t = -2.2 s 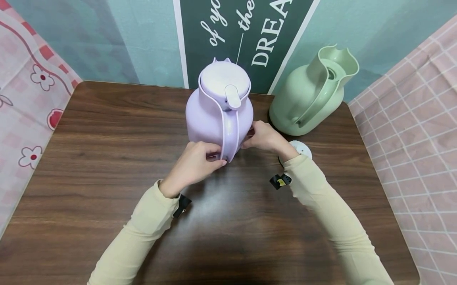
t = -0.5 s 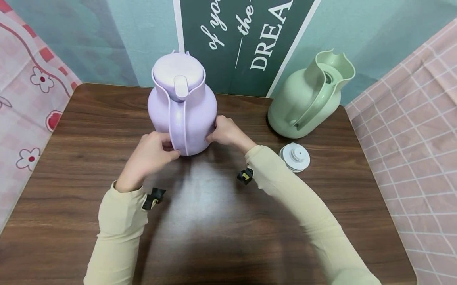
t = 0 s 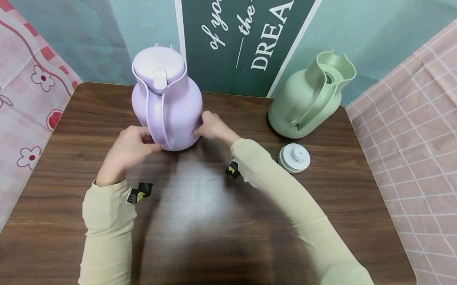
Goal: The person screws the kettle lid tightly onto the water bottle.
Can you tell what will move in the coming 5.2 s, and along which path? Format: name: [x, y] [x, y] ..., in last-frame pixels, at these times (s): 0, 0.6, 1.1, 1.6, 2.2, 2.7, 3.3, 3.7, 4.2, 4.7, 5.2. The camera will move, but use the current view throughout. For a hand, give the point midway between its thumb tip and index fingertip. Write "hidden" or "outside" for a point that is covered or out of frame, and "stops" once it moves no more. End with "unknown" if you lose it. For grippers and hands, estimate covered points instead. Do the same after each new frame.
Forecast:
purple thermos lid: [159, 66] [140, 58] [132, 53] stops
purple thermos jug: [166, 102] [152, 96] [145, 91] stops
left hand: [165, 146] [147, 136] [136, 130] [135, 129] [139, 128] [139, 131] [148, 144] [155, 148] [166, 153] [175, 155] [183, 154]
right hand: [198, 128] [185, 117] [180, 112] unknown

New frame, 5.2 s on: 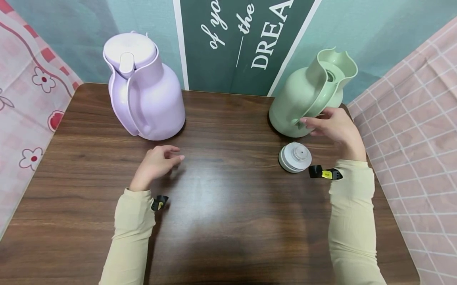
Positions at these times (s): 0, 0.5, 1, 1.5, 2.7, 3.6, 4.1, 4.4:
green thermos jug: [311, 94] [311, 94] [310, 96] [310, 96] [306, 95] [285, 99] [270, 104] [260, 107]
left hand: [184, 154] [192, 152] [204, 150] [221, 148] [229, 140] [228, 138] stops
right hand: [311, 119] [309, 111] [307, 114] [307, 110] [304, 111] [287, 122] [273, 133] [263, 142]

